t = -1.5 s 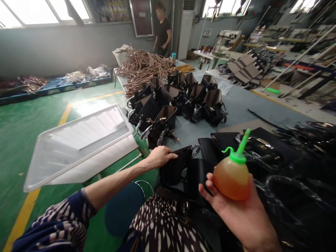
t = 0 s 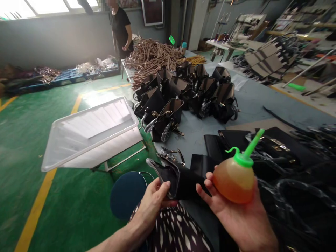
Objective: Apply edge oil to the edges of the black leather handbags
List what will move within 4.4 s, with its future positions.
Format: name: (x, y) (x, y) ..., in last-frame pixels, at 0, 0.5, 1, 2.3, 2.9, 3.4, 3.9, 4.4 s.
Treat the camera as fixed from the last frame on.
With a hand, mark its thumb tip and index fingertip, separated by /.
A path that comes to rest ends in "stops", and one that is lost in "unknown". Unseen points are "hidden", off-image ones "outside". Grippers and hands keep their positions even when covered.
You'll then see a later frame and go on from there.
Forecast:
black leather handbag: (180, 181) (184, 184) (186, 180) (200, 173) (200, 173) (205, 174) (169, 187) (159, 204)
amber oil squeeze bottle with green nozzle: (234, 178) (220, 170) (223, 164) (256, 159) (249, 162) (275, 171) (262, 199) (269, 193)
left hand: (172, 181)/(175, 181) (192, 183)/(189, 186) (190, 187)/(177, 189) (180, 149)/(173, 150) (190, 150)/(180, 152) (191, 143)/(190, 148) (193, 151)/(184, 150) (189, 172)/(180, 167)
right hand: (251, 173)/(220, 169) (247, 164)/(210, 158) (251, 161)/(216, 153) (286, 155)/(250, 146) (274, 159)/(248, 151) (314, 166)/(268, 156) (288, 194)/(254, 184) (266, 198)/(272, 177)

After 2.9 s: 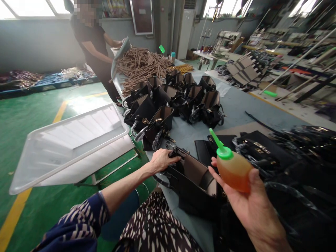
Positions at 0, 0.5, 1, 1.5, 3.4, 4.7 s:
black leather handbag: (192, 182) (196, 183) (160, 202) (149, 223) (138, 219) (145, 205)
amber oil squeeze bottle with green nozzle: (235, 170) (257, 178) (248, 206) (254, 199) (230, 192) (225, 193)
left hand: (181, 158)/(171, 161) (181, 151)/(180, 156) (183, 161)/(175, 159) (180, 183)/(171, 178) (175, 181)/(168, 176) (175, 173)/(167, 169)
right hand: (255, 167)/(233, 159) (287, 173)/(250, 163) (270, 200)/(241, 191) (251, 206)/(255, 183) (227, 199)/(229, 177) (222, 199)/(223, 180)

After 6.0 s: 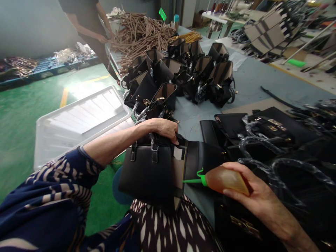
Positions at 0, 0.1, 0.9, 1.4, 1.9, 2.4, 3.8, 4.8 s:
black leather handbag: (152, 172) (153, 171) (156, 165) (160, 160) (164, 156) (160, 151) (156, 148) (158, 156)
amber oil squeeze bottle with green nozzle: (226, 181) (226, 182) (224, 181) (221, 176) (221, 176) (220, 170) (204, 161) (206, 162)
right hand: (222, 185)/(222, 168) (222, 187)/(221, 169) (221, 185)/(220, 168) (217, 179)/(219, 164) (217, 178)/(220, 164) (218, 170)/(221, 159) (200, 163)/(204, 152) (203, 163)/(207, 153)

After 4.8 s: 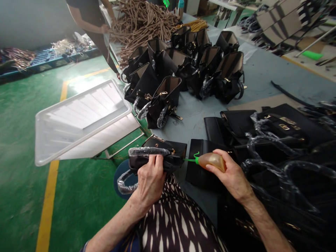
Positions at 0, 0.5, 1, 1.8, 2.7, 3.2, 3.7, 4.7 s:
amber oil squeeze bottle with green nozzle: (211, 162) (211, 160) (210, 161) (211, 167) (209, 177) (207, 182) (207, 185) (208, 189)
right hand: (208, 163)/(213, 152) (208, 161)/(213, 151) (208, 162)/(213, 152) (209, 167)/(212, 157) (206, 176)/(208, 165) (204, 182)/(205, 169) (206, 182)/(206, 172) (208, 184)/(209, 175)

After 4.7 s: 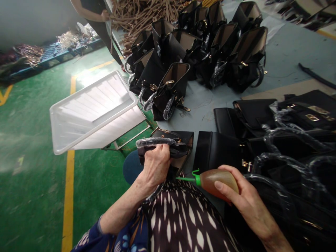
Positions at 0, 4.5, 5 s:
black leather handbag: (169, 150) (193, 159) (179, 146)
amber oil squeeze bottle with green nozzle: (218, 183) (255, 99) (214, 95)
right hand: (218, 177)/(219, 168) (301, 80)/(245, 91) (235, 79)/(209, 89)

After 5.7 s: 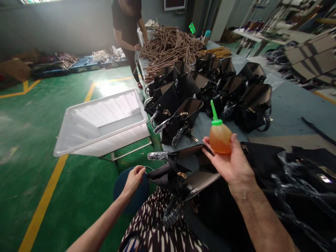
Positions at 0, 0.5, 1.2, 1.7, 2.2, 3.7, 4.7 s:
black leather handbag: (188, 174) (191, 173) (189, 171) (187, 170) (189, 169) (156, 219) (158, 225)
amber oil squeeze bottle with green nozzle: (220, 137) (219, 137) (223, 137) (222, 139) (217, 140) (278, 225) (266, 214)
left hand: (148, 168)/(147, 170) (191, 171)/(172, 151) (159, 167)/(163, 145) (163, 162)/(169, 160) (176, 157)/(166, 151) (179, 184)/(177, 177) (182, 195)/(177, 185)
right hand: (234, 133)/(221, 132) (234, 133)/(219, 133) (238, 135)/(224, 134) (238, 136)/(224, 135) (233, 138)/(222, 136) (279, 228)/(276, 203) (265, 228)/(274, 197)

